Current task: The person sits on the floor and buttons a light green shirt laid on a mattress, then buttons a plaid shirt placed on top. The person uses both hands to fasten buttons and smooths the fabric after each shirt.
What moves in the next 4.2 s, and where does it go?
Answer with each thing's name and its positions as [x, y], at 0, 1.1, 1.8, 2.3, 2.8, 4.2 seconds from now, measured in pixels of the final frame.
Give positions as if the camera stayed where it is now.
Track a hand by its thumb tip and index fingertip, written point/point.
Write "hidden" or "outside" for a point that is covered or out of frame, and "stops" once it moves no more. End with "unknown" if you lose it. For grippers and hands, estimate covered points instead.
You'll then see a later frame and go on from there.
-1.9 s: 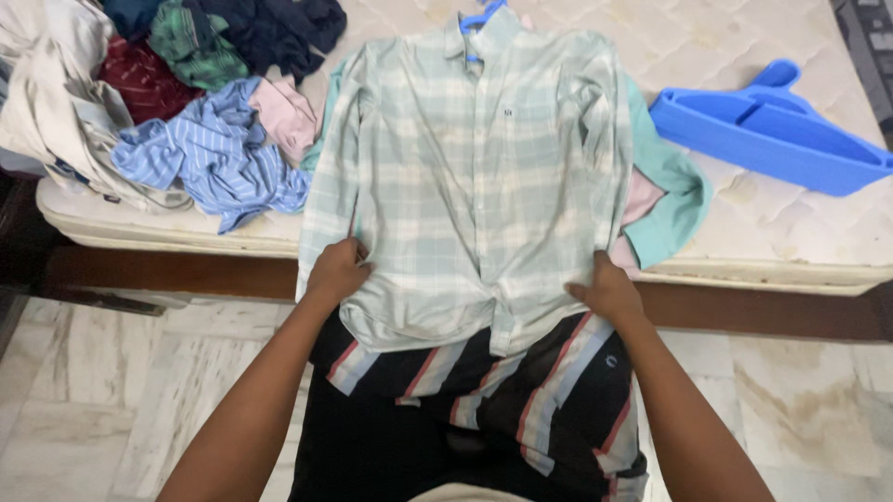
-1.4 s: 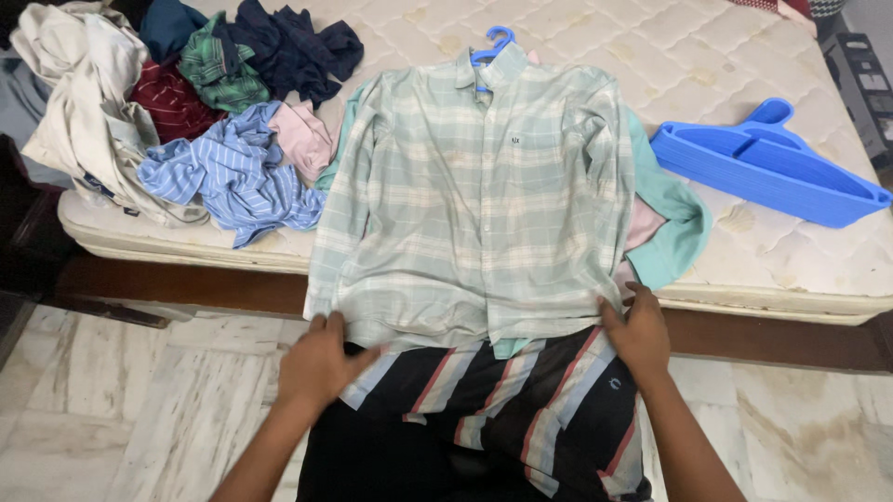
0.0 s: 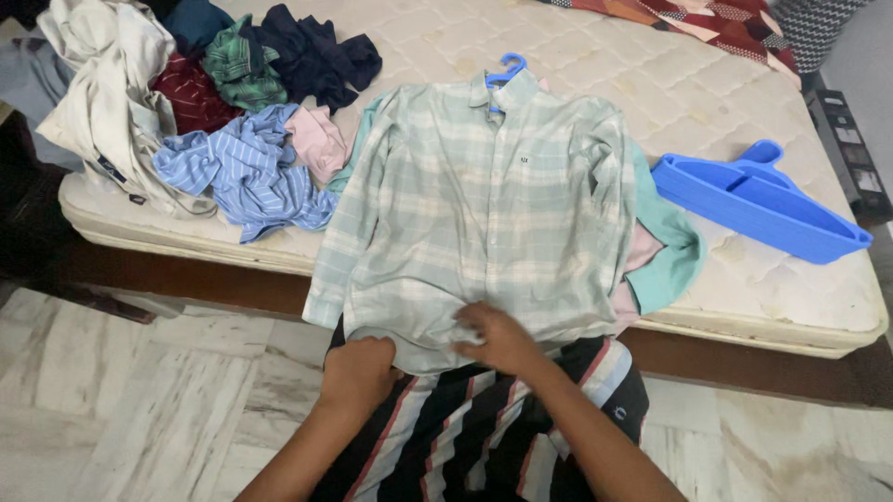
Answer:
light green plaid shirt on a hanger: [486, 223] [484, 219] [495, 219] [499, 238] [506, 227] [492, 178]
left hand: [402, 376]/[383, 361] [319, 361]/[298, 361] [440, 114]/[435, 75] [437, 126]/[432, 123] [453, 134]/[449, 114] [319, 175]/[307, 141]
right hand: [460, 345]/[462, 323] [468, 269]/[472, 267] [565, 137]/[597, 102] [587, 169]/[606, 149] [545, 137]/[572, 109] [517, 228]/[520, 209]

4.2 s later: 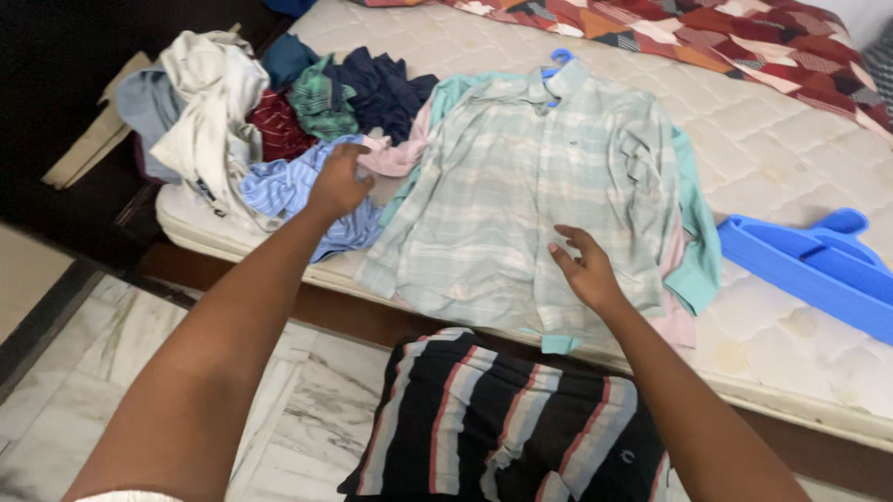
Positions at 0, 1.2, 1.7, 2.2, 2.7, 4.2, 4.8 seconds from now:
cream shirt with navy label: [209, 119] [250, 115] [250, 130] [375, 98] [518, 205] [523, 276] [534, 268]
left hand: [372, 180]/[365, 149] [248, 136]/[210, 127] [136, 37]/[144, 29] outside [537, 154]/[566, 98] [606, 203]/[607, 179] [574, 239]/[583, 217]
right hand: [553, 248]/[559, 229] [452, 245]/[449, 238] [460, 236]/[459, 229] [460, 166]/[475, 126] [634, 137]/[606, 165] [615, 208]/[638, 176] [656, 212]/[664, 176]

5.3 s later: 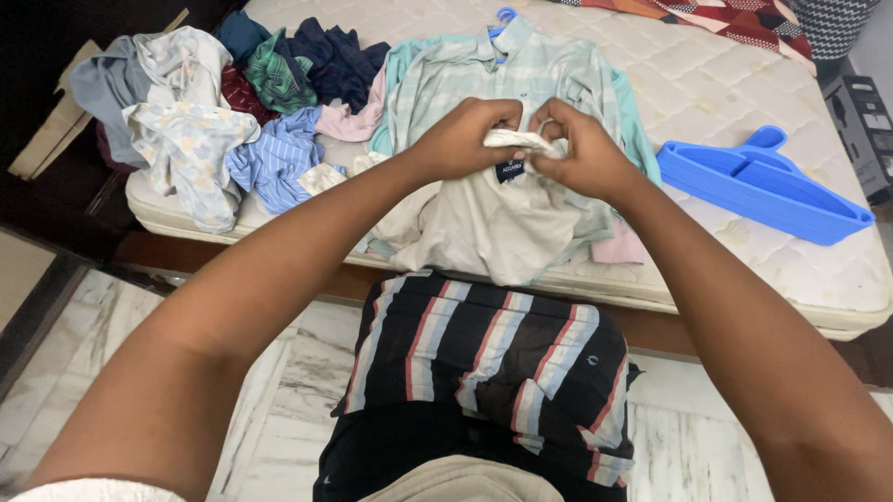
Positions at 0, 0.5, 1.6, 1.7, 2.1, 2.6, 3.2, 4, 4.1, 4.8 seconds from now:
cream shirt with navy label: [481, 209] [508, 177] [565, 177] [550, 200] [509, 230] [499, 255] [492, 266] stops
blue plastic hanger: [760, 177] [760, 177] [760, 177] [760, 177] [760, 177] [760, 177] [760, 177] [698, 164] [692, 154] [496, 102]
left hand: [517, 156]/[505, 135] [490, 99]/[485, 67] [381, 17]/[397, 0] outside [416, 61]/[406, 24] [485, 260]/[485, 210] [502, 253]/[481, 221] [500, 258]/[483, 225] [500, 254]/[483, 221] [449, 171]/[456, 176]
right hand: [535, 162]/[539, 132] [619, 91]/[615, 66] [823, 60]/[817, 48] [811, 67]/[809, 52] [632, 109]/[660, 70] [519, 258]/[532, 218] [568, 234]/[573, 216] [735, 239]/[738, 236] [735, 229]/[737, 228] [501, 198]/[494, 188]

